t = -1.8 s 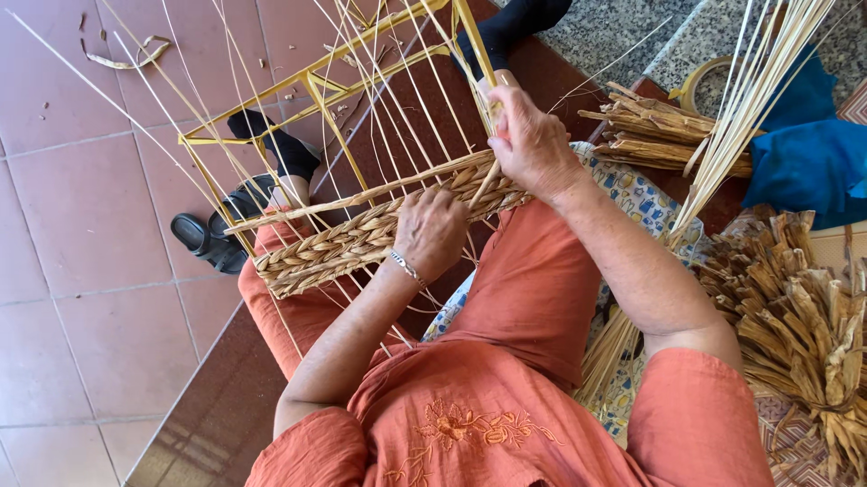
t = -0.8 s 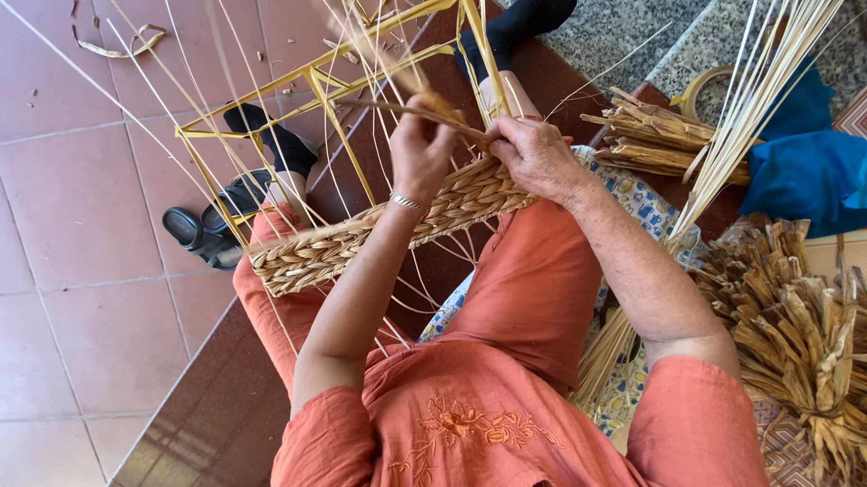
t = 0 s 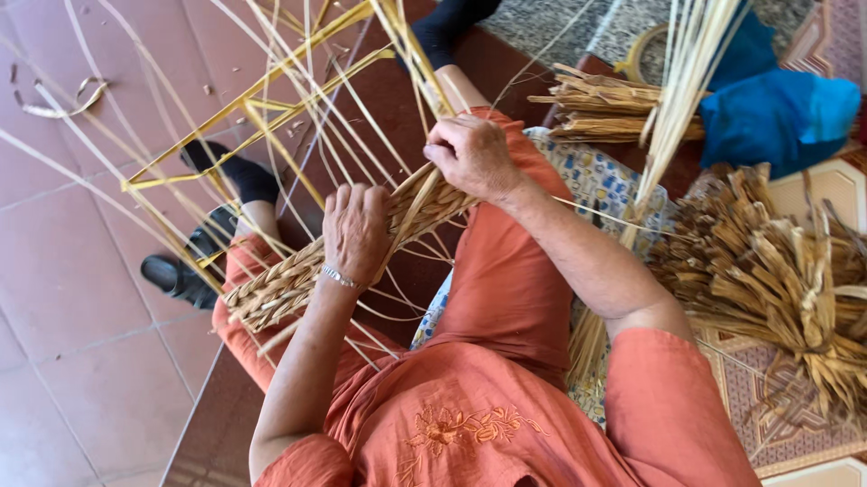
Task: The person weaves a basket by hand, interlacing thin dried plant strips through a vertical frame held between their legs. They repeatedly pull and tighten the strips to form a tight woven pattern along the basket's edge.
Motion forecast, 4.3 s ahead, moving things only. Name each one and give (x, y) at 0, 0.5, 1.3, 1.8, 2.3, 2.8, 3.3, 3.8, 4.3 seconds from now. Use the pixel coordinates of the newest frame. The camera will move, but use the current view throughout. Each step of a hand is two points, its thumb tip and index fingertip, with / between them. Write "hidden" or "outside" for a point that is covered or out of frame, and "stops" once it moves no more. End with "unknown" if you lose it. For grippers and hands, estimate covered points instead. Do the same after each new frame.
long dried brown plant strip: hidden (606, 102) (231, 227) (209, 282) (340, 221) (313, 238) (288, 135) (285, 200) (327, 255)
left hand: (387, 202)/(383, 198) (381, 204)/(378, 197) outside/(34, 298) (323, 194)/(321, 188) (436, 166)/(432, 162) (384, 209)/(388, 201) (397, 156)/(385, 148) (400, 182)/(407, 177) (381, 206)/(371, 204)
right hand: (425, 148)/(433, 148) (587, 129)/(591, 117) (463, 122)/(462, 118) (436, 153)/(438, 144) (446, 155)/(446, 148) (429, 143)/(417, 143) (429, 156)/(422, 147) (422, 154)/(419, 157) (417, 154)/(427, 157)

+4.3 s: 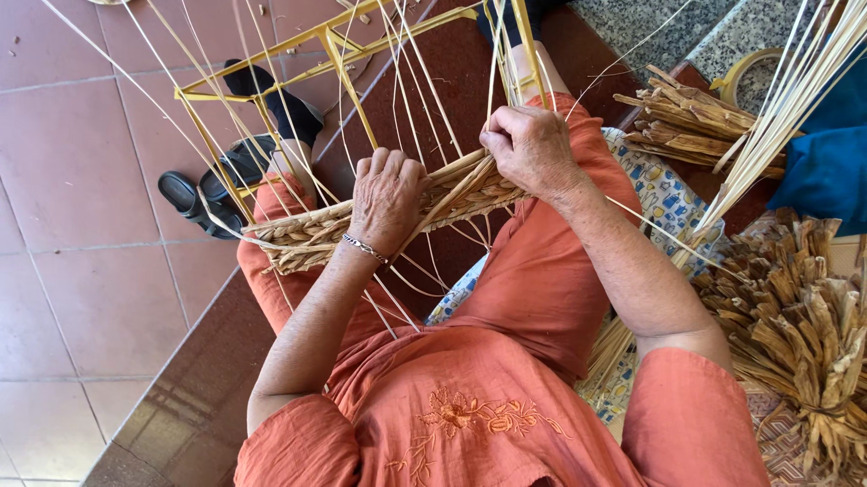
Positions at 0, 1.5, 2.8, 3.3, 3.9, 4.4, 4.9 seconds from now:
long dried brown plant strip: (366, 216) (327, 99) (360, 216) (348, 74) (344, 139) (361, 217) (330, 191)
left hand: (431, 178)/(421, 174) (417, 86)/(422, 94) (411, 203)/(406, 199) (426, 166)/(429, 153) (441, 184)/(444, 173) (401, 194)/(402, 178) (389, 180)/(384, 175)
right hand: (484, 132)/(493, 137) (478, 140)/(473, 130) (457, 147)/(443, 141) (462, 151)/(459, 142) (452, 150)/(451, 145) (449, 144)/(453, 112) (442, 166)/(434, 153)

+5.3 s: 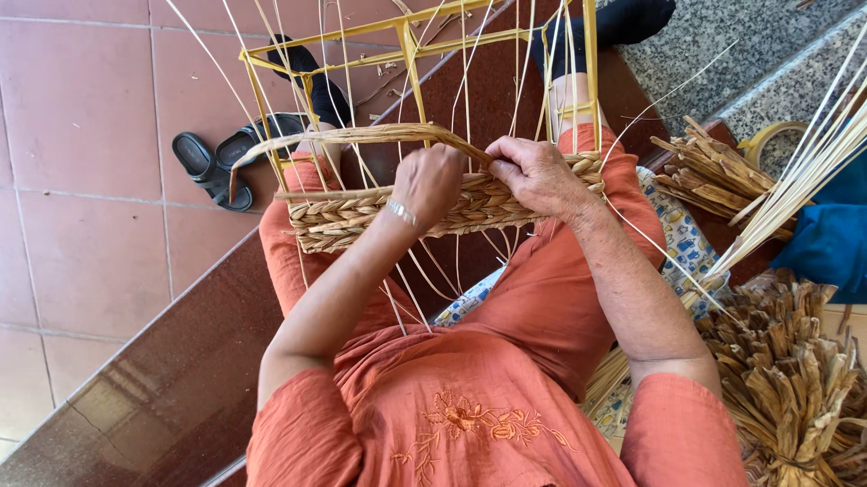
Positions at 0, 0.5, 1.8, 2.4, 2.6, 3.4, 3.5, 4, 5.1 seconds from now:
long dried brown plant strip: (359, 134) (356, 143) (352, 222) (408, 96) (417, 88) (358, 181) (378, 203) (361, 185) hidden
left hand: (451, 166)/(448, 168) (437, 177)/(455, 191) (398, 218)/(399, 211) (457, 138)/(445, 136) (431, 130)/(424, 132) (408, 194)/(411, 179) (407, 202)/(409, 191) (397, 209)/(403, 190) (401, 167)/(408, 156)
right hand: (491, 165)/(486, 159) (477, 162)/(479, 160) (462, 182)/(456, 165) (466, 170)/(466, 165) (466, 165)/(465, 158) (455, 161)/(462, 167) (454, 159)/(462, 162) (442, 177)/(430, 161) (440, 169)/(432, 149)

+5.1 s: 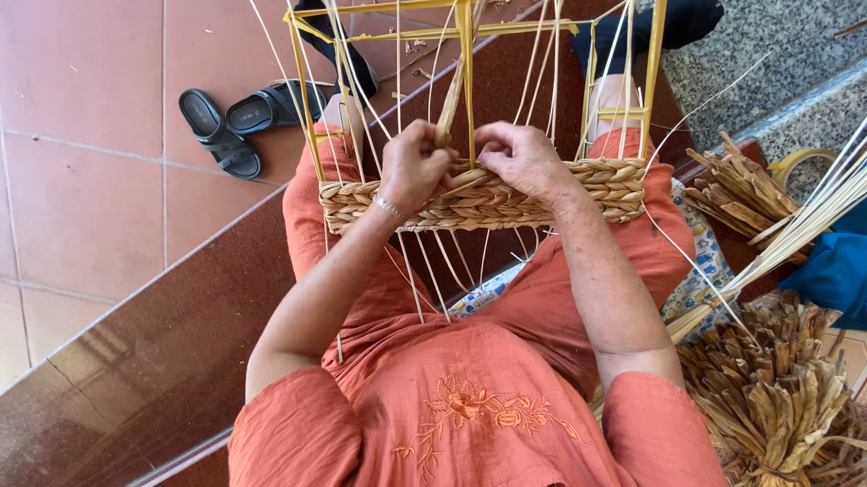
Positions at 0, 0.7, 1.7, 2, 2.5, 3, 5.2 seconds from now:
partly woven basket on a yellow frame: (474, 122) (475, 131) (469, 161) (477, 166) (482, 154) (465, 155) (104, 138)
left hand: (443, 154)/(450, 144) (438, 171)/(442, 171) (350, 220)/(340, 216) (361, 228)/(358, 220) (361, 199)/(345, 201) (282, 208)/(277, 164) outside
right hand: (481, 161)/(475, 140) (639, 122)/(655, 108) (648, 160)/(636, 150) (656, 171)/(643, 159) (652, 169)/(643, 158) (636, 158)/(630, 143) unknown

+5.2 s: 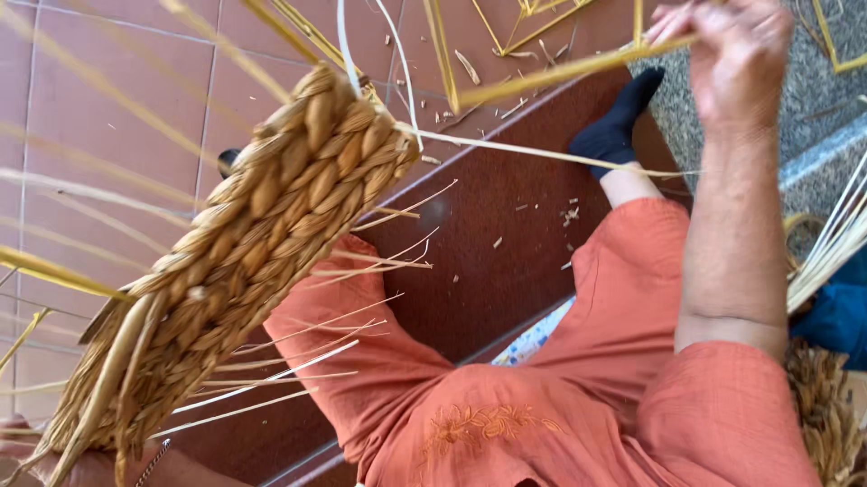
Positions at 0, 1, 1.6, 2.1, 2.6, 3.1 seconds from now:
partly woven basket on a yellow frame: (190, 216) (481, 203) (507, 211) (520, 231) (521, 225) (517, 214)
left hand: outside/(1, 428) (294, 262)/(315, 250) (362, 251)/(360, 233) (354, 271)/(350, 260) (418, 315)/(415, 283) (447, 198)/(436, 183)

